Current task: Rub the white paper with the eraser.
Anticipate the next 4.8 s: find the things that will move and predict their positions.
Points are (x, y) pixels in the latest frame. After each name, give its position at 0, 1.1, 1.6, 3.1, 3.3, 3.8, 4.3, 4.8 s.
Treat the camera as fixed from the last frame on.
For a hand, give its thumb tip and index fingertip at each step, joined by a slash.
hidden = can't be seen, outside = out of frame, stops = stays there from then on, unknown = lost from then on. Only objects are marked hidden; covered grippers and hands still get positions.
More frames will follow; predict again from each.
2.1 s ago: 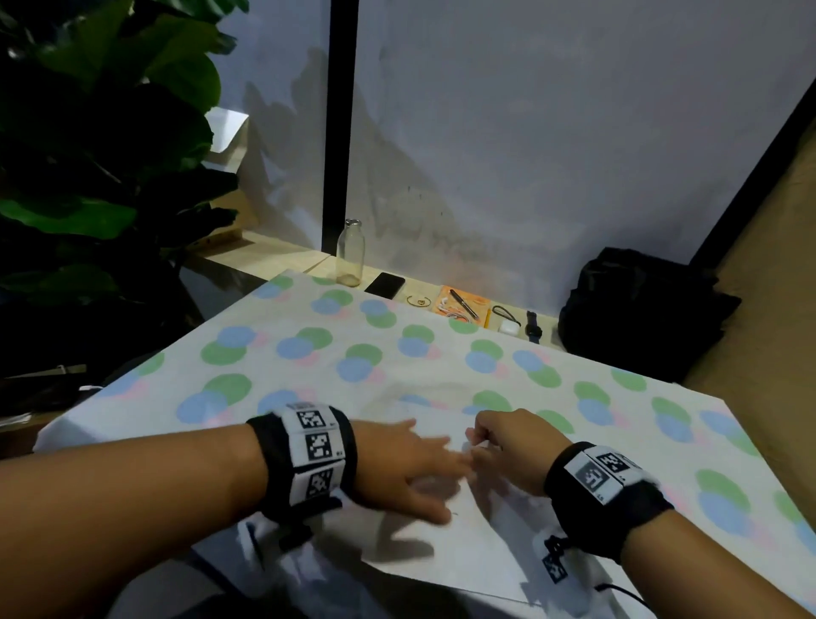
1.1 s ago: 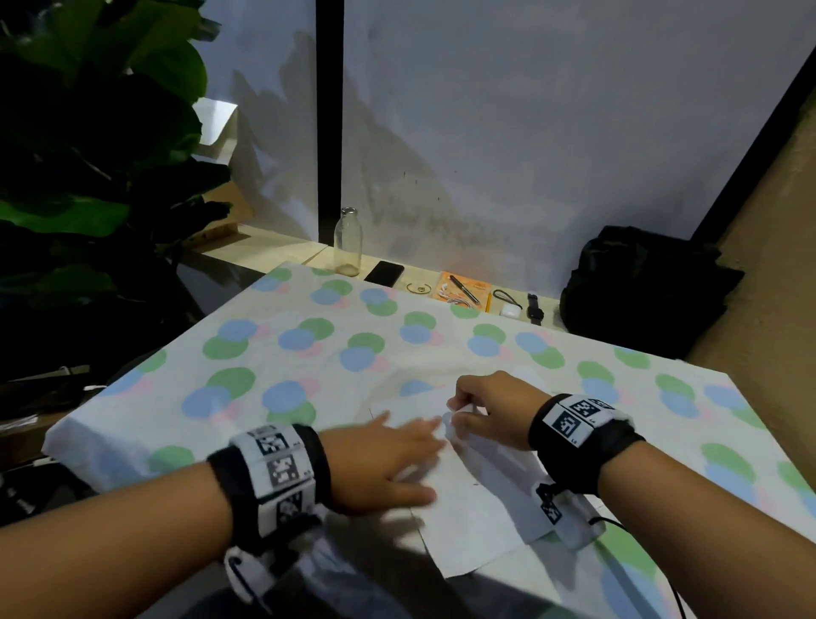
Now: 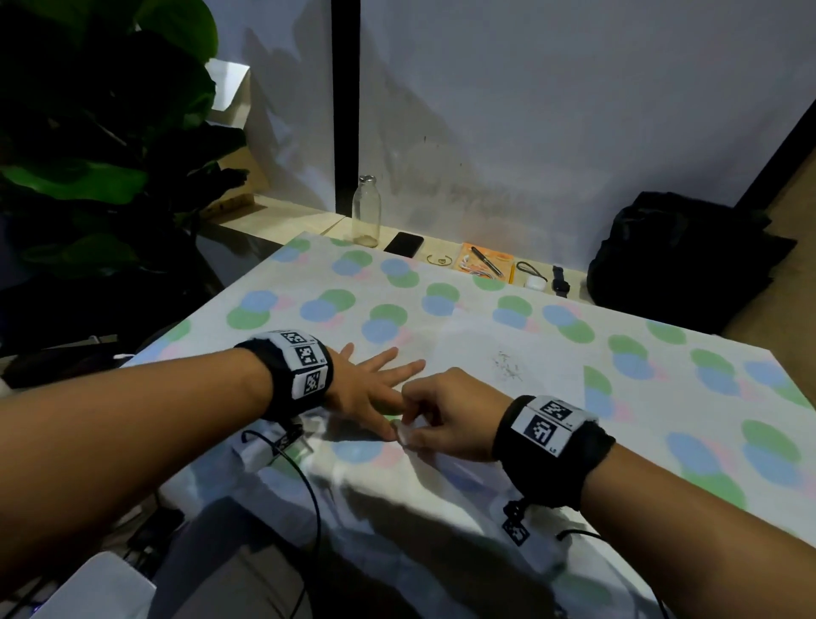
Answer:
white paper sheet: (491, 398) (491, 398) (491, 398) (491, 398) (491, 398) (491, 398) (489, 416) (514, 412)
small white eraser: (403, 429) (395, 431) (396, 435) (467, 381) (443, 398) (505, 420) (569, 440) (529, 487)
left hand: (397, 437)/(421, 411) (393, 435)/(416, 400) (392, 435)/(421, 384) (395, 438)/(432, 399) (394, 440)/(432, 394) (403, 437)/(434, 395) (387, 419)/(439, 398) (437, 378)/(456, 353)
right hand: (403, 434)/(413, 425) (397, 431)/(391, 423) (402, 436)/(401, 428) (474, 384)/(459, 385) (449, 403)/(437, 404) (513, 425)/(508, 418) (571, 444)/(564, 439) (525, 491)/(510, 477)

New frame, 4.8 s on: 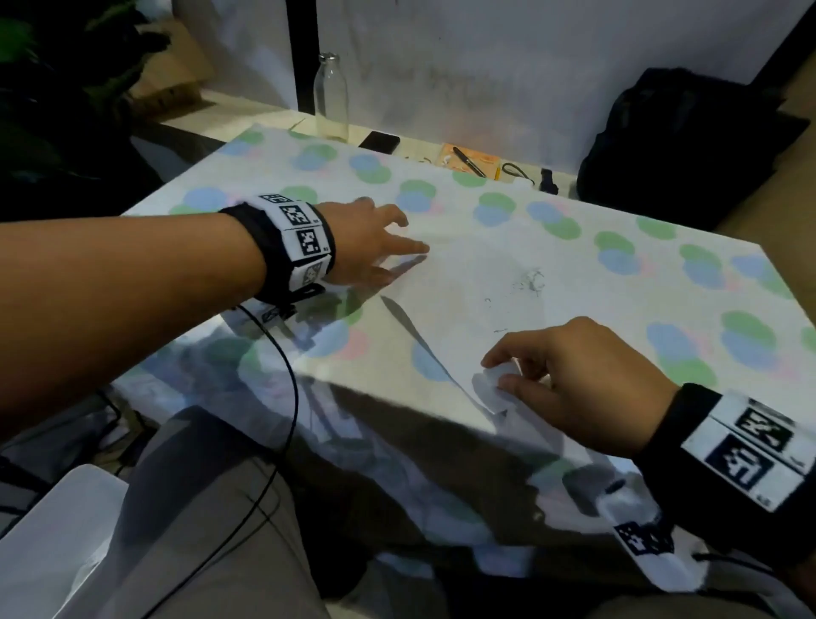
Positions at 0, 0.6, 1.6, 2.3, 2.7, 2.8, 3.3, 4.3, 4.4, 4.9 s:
white paper sheet: (491, 310) (488, 329) (491, 334) (498, 337) stops
small white eraser: (501, 373) (423, 344) (445, 289) (416, 266) (425, 261) (409, 284) (404, 305) (398, 311) (416, 264) (419, 271)
left hand: (407, 273)/(429, 249) (413, 363)/(388, 272) (419, 347)/(412, 256) (394, 350)/(415, 249) stops
right hand: (496, 377)/(481, 365) (425, 341)/(414, 332) (447, 302)/(445, 287) (409, 274)/(421, 265) (418, 267)/(429, 260) (412, 288)/(423, 280) (405, 309)/(413, 300) (404, 311)/(413, 305) (410, 267)/(421, 264) (407, 314)/(417, 309)

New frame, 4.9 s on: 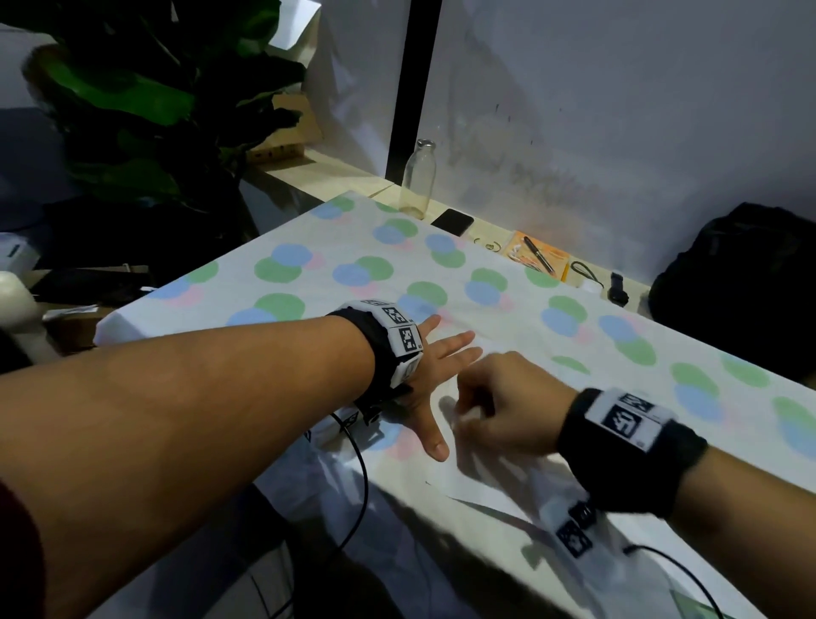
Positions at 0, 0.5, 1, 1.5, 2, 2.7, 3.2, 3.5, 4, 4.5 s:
small white eraser: (482, 373) (485, 383) (489, 383) (526, 385) (564, 378) (534, 383) (534, 383) (535, 387) (534, 386) (536, 377)
left hand: (440, 456)/(476, 347) (441, 455)/(477, 346) (438, 456)/(474, 346) (441, 459)/(476, 348) (436, 451)/(482, 356) (553, 517)/(507, 389) (568, 517)/(517, 395) (545, 476)/(492, 375) (530, 445)/(500, 360) (514, 411)/(476, 376)
right hand: (464, 418)/(477, 417) (478, 392)/(490, 389) (484, 384)/(494, 383) (521, 388)/(517, 378) (573, 379)/(564, 383) (536, 384)/(530, 387) stops

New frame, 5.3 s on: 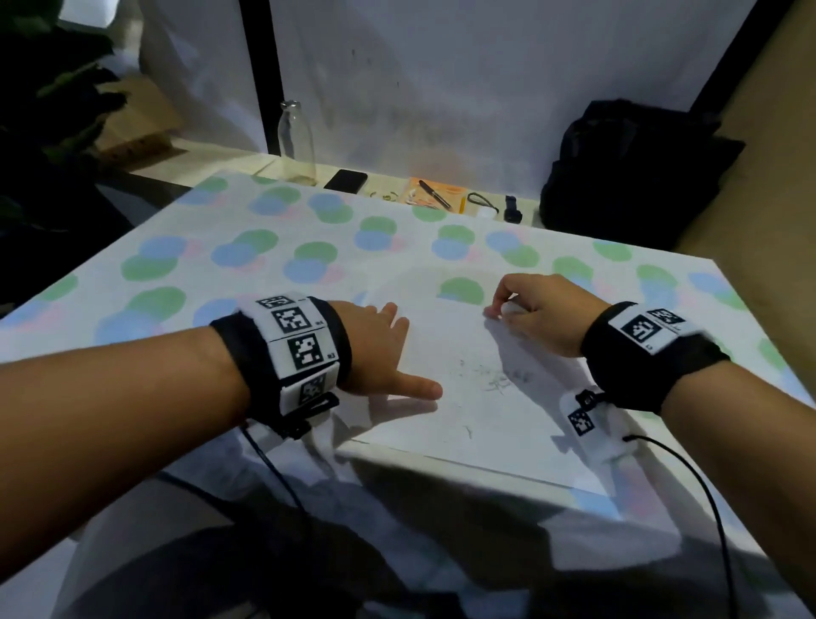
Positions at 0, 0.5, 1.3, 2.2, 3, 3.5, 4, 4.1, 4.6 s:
white paper sheet: (478, 383) (445, 375) (446, 388) (459, 369) stops
small white eraser: (509, 309) (496, 325) (486, 309) (404, 338) hidden hidden hidden hidden hidden
left hand: (440, 389)/(407, 313) (412, 370)/(374, 295) (326, 359)/(343, 309) (367, 408)/(393, 325) (363, 420)/(396, 330) (365, 419)/(397, 336) stops
right hand: (509, 307)/(498, 316) (502, 323)/(491, 332) (485, 306)/(482, 314) (391, 354)/(393, 341) (376, 362)/(381, 360) (376, 364)/(384, 366) (365, 380)/(377, 379) (375, 366)/(382, 366) (366, 389)/(384, 386)

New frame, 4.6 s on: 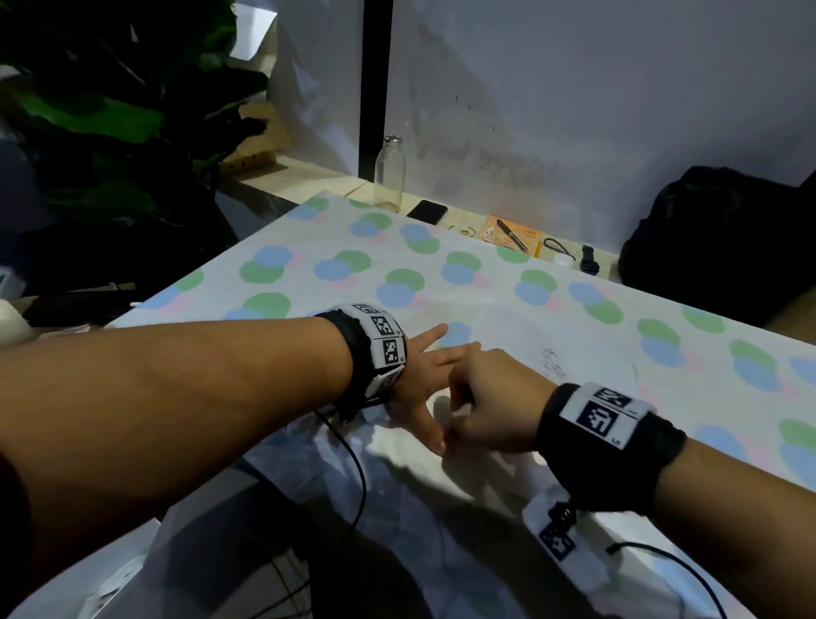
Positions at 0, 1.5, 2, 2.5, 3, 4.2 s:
small white eraser: hidden (494, 386) (480, 394) (499, 417) (486, 392) hidden
left hand: (442, 449)/(476, 373) (443, 452)/(478, 358) (442, 452)/(477, 359) (448, 448)/(487, 360) (453, 456)/(495, 374) (452, 459)/(493, 375)
right hand: (452, 421)/(468, 421) (487, 391)/(490, 382) (480, 398)/(492, 397) (497, 425)/(502, 415) (486, 397)/(495, 399) (476, 403)/(489, 409)

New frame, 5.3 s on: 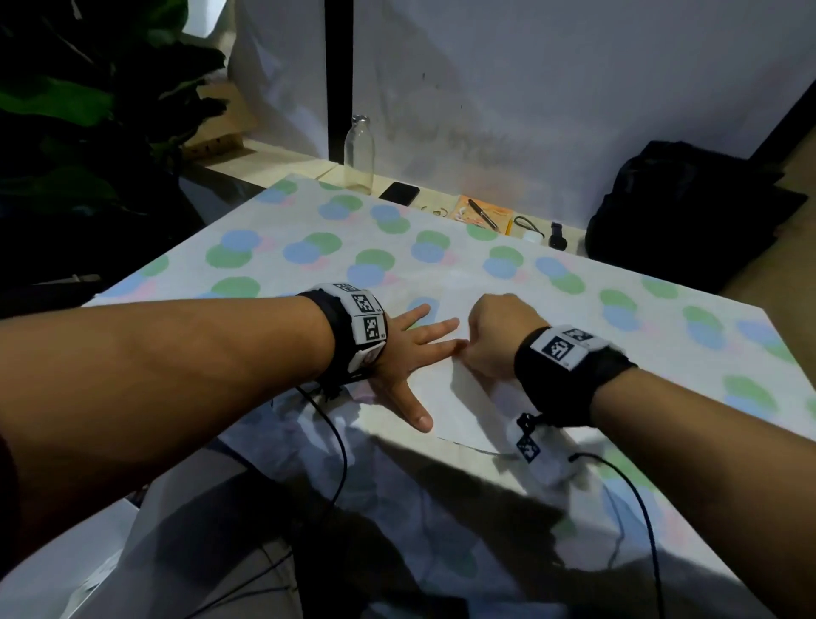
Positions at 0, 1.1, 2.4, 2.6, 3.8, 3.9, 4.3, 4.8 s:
white paper sheet: (506, 383) (504, 372) (513, 369) (496, 374) (490, 403) stops
small white eraser: hidden (543, 419) (567, 436) (573, 437) hidden hidden hidden hidden
left hand: (423, 427)/(459, 342) (431, 381)/(466, 340) (537, 427)/(516, 357) (454, 367)/(476, 309) (446, 424)/(474, 324) stops
right hand: (457, 350)/(471, 350) (529, 416)/(545, 416) (552, 435)/(564, 425) (562, 442)/(570, 428) (470, 353)/(473, 350) (469, 348)/(472, 346) (468, 345)/(476, 347) (467, 362)/(475, 364)

